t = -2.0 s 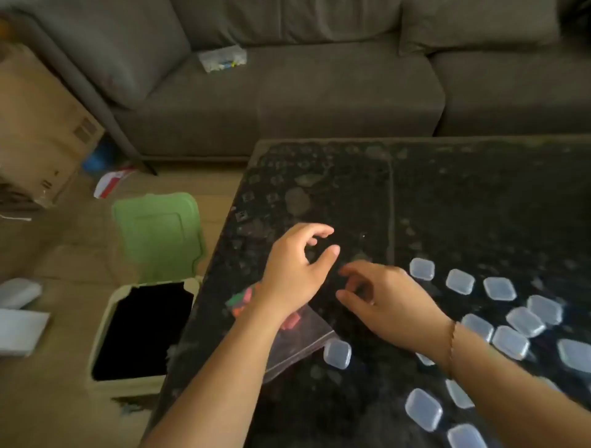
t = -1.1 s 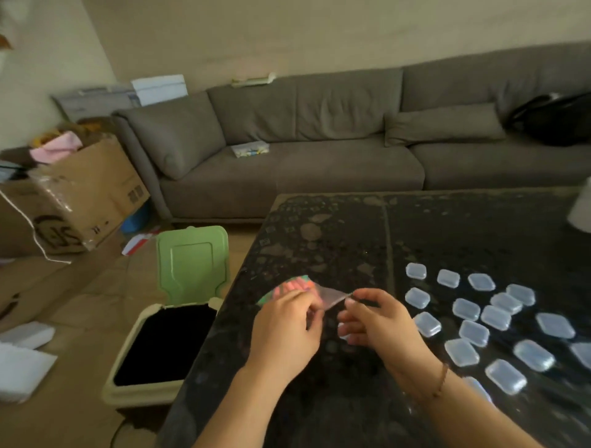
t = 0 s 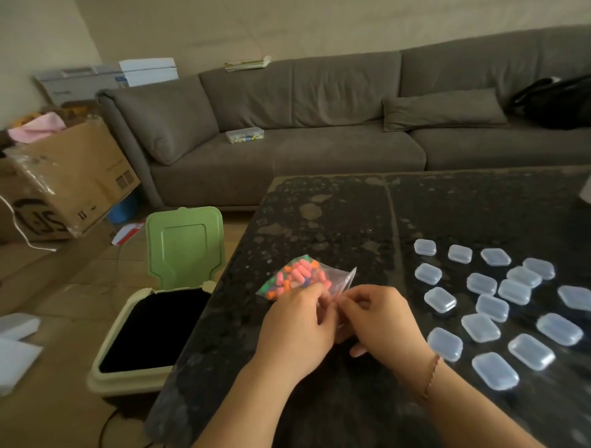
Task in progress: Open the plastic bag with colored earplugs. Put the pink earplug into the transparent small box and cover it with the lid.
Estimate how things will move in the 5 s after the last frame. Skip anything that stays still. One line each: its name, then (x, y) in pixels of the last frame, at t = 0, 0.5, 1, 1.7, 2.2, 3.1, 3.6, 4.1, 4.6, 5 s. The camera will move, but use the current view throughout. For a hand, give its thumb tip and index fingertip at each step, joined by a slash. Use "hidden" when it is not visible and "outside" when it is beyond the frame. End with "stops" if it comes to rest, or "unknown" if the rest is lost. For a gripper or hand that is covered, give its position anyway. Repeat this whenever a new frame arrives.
clear zip bag of colored earplugs: (307, 282) (309, 283) (321, 296) (332, 304) (308, 285) (297, 294) (295, 299) (306, 299) (318, 286) (322, 283)
small transparent lidded box: (356, 307) (356, 307) (356, 307) (356, 307) (356, 307) (356, 307) (356, 307) (360, 305) (385, 323) (386, 328)
left hand: (339, 300)/(338, 312) (340, 297)/(330, 323) (314, 282)/(310, 300) (306, 258)/(305, 279) (264, 261)/(262, 246) (233, 254)/(243, 256) (256, 239)/(256, 236) (292, 338)/(309, 269) (288, 295)/(312, 252) (319, 315)/(322, 258)
right hand: (342, 300)/(332, 309) (350, 296)/(345, 316) (340, 299)/(353, 313) (376, 264)/(369, 307) (353, 283)/(348, 279) (344, 284)/(340, 280) (347, 293)/(337, 284) (348, 307)/(351, 276) (375, 332)/(377, 312) (380, 339)/(379, 314)

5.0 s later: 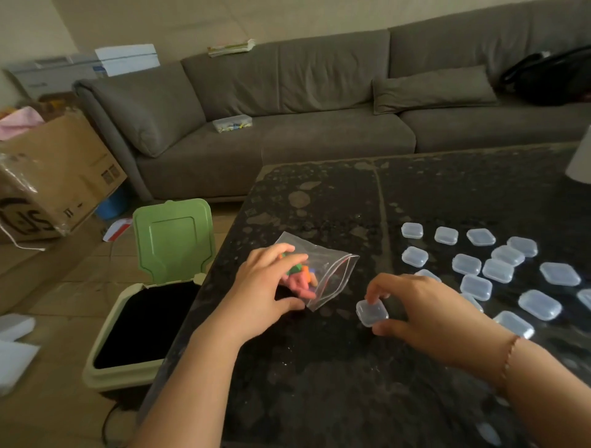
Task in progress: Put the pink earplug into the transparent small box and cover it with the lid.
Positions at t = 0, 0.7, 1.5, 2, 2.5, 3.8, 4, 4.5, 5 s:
clear zip bag of colored earplugs: (309, 271) (284, 265) stops
small transparent lidded box: (372, 312) (368, 288) (364, 277) (363, 280) (366, 285) (269, 284) (275, 290) (313, 324) (287, 278)
pink foam earplug: hidden hidden hidden hidden hidden (310, 296) (333, 306) (315, 324) (296, 278)
left hand: (306, 302)/(308, 246) (361, 273)/(383, 276) (364, 276)/(373, 269) (356, 275)/(364, 276) (368, 285)/(371, 270) (265, 257)/(283, 259) (282, 260)/(296, 266) (341, 289)/(352, 309) (293, 246)/(310, 244)
right hand: (366, 323)/(364, 299) (379, 304)/(373, 287) (377, 282)/(381, 284) (368, 291)/(375, 288) (372, 252)/(378, 249) (307, 289)/(320, 299) (327, 296)/(346, 297) (321, 312)/(338, 322) (340, 271)/(341, 266)

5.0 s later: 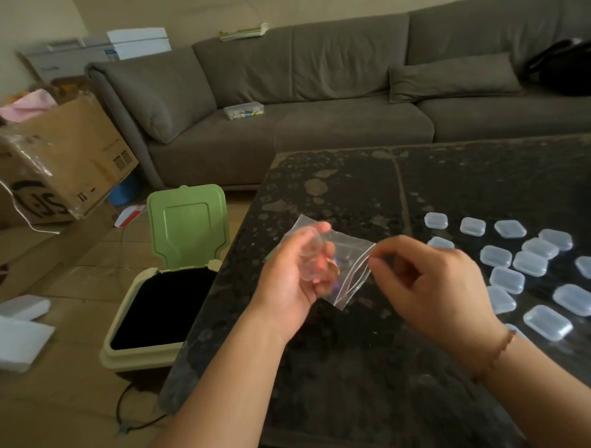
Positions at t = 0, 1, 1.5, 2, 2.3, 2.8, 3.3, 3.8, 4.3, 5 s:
small transparent lidded box: (314, 263) (288, 243) (336, 248) (350, 248) (348, 249) (350, 250) (353, 253) (349, 252) (340, 253) (352, 265)
pink foam earplug: (320, 264) (288, 247) (340, 253) hidden hidden hidden (353, 257) (349, 260) (340, 262) (346, 260)
pink foam earplug: hidden hidden (352, 248) (360, 250) (356, 252) (353, 254) (361, 253) (356, 254) (348, 257) (357, 262)
left hand: (318, 231)/(335, 230) (264, 223)/(290, 214) (319, 223)/(335, 218) (337, 229)/(350, 219) (333, 228)/(348, 218) (339, 226)/(352, 217) (341, 228)/(353, 221) (332, 224)/(349, 218) (314, 224)/(339, 218) (366, 259)/(346, 206)
right hand: (371, 257)/(370, 253) (334, 260)/(343, 270) (351, 249)/(359, 236) (343, 259)/(360, 254) (351, 261)/(359, 256) (348, 262)/(354, 252) (344, 260)/(358, 253) (346, 264)/(351, 250) (341, 276)/(342, 248) (376, 236)/(367, 230)

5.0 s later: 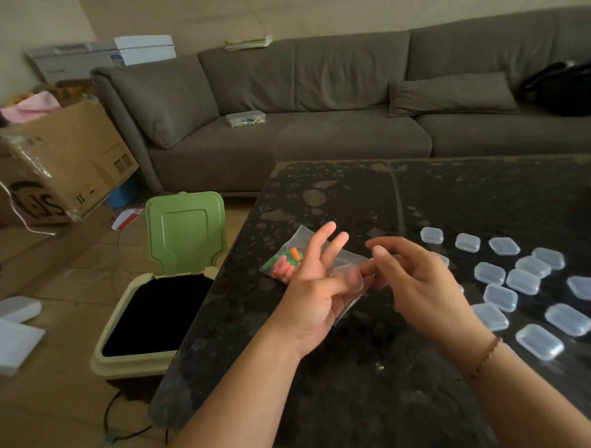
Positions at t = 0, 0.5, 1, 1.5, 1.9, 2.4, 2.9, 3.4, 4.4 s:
small transparent lidded box: (347, 279) (352, 271) (388, 288) (389, 290) (399, 285) (389, 267) stops
small transparent lidded box: hidden hidden hidden (446, 287) (448, 286) (442, 267) (427, 260) (420, 262) (302, 246)
pink foam earplug: (342, 274) (347, 273) (387, 289) (383, 272) stops
pink foam earplug: (353, 276) (355, 271) (391, 288) (394, 291) (401, 285) hidden hidden hidden (393, 268)
left hand: (362, 273)/(344, 220) (370, 266)/(369, 231) (370, 305)/(369, 262) (385, 305)/(387, 282) (396, 279)/(398, 283) (413, 255)/(410, 250) (416, 257)/(430, 254) (412, 262)/(420, 259) (303, 229)/(313, 230)
right hand: (372, 251)/(363, 245) (358, 264)/(360, 251) (381, 280)/(394, 270) (445, 274)/(440, 262) (442, 287)/(437, 269) (442, 280)/(427, 243) (438, 267)/(438, 257) (429, 269)/(434, 265) (365, 308)/(353, 297)

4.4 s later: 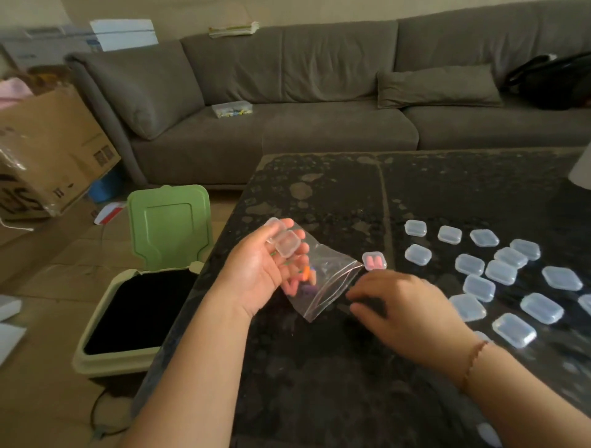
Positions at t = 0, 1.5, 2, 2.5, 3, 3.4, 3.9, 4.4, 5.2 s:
small transparent lidded box: (285, 241) (268, 250) (271, 251) (271, 256) (270, 255) (295, 256) (300, 257) (272, 254) (275, 254)
pink foam earplug: hidden hidden hidden (320, 290) (314, 277) (309, 265) (296, 263) (270, 259) (272, 259)
left hand: (287, 223)/(297, 224) (265, 235)/(276, 235) (266, 231)/(276, 230) (267, 235)/(277, 236) (265, 234)/(276, 235) (292, 233)/(304, 236) (299, 237)/(309, 240) (263, 235)/(275, 237) (267, 234)/(277, 236)
right hand: (348, 302)/(337, 290) (298, 284)/(310, 290) (296, 277)/(308, 280) (318, 291)/(321, 282) (315, 283)/(317, 282) (311, 272)/(320, 267) (302, 264)/(306, 263) (311, 280)/(313, 282) (302, 281)/(307, 275)

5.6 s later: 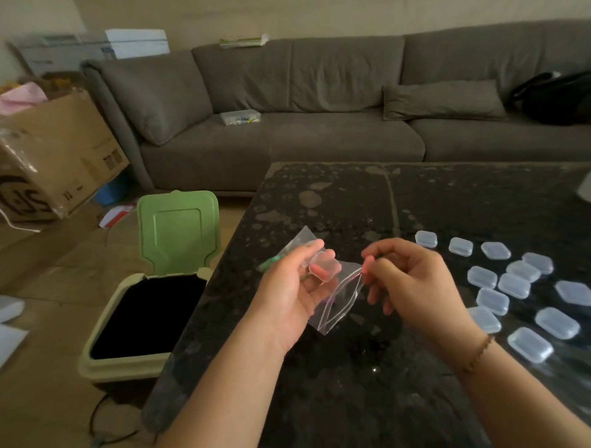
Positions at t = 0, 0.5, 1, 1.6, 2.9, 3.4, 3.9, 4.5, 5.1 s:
small transparent lidded box: (323, 267) (345, 280) (346, 273) (388, 283) (389, 268) stops
small transparent lidded box: (429, 266) (429, 266) (429, 266) hidden (435, 248) (399, 275) (367, 264) (345, 283) (277, 258)
pink foam earplug: (318, 271) (346, 284) (344, 279) (379, 284) (391, 272) stops
pink foam earplug: (368, 265) (352, 265) (350, 271) (384, 280) (396, 269) stops
left hand: (325, 245)/(327, 246) (349, 258)/(358, 254) (340, 251)/(352, 249) (406, 281)/(382, 223) (411, 239)/(407, 242) (384, 259)/(418, 264) (357, 267)/(380, 256) (337, 284)/(360, 274) (290, 264)/(291, 247)
right hand: (367, 260)/(361, 259) (350, 266)/(342, 260) (366, 252)/(360, 254) (386, 298)/(382, 270) (435, 259)/(430, 231) (400, 287)/(388, 249) (374, 280)/(371, 256) (355, 293)/(357, 288) (361, 291)/(352, 295)

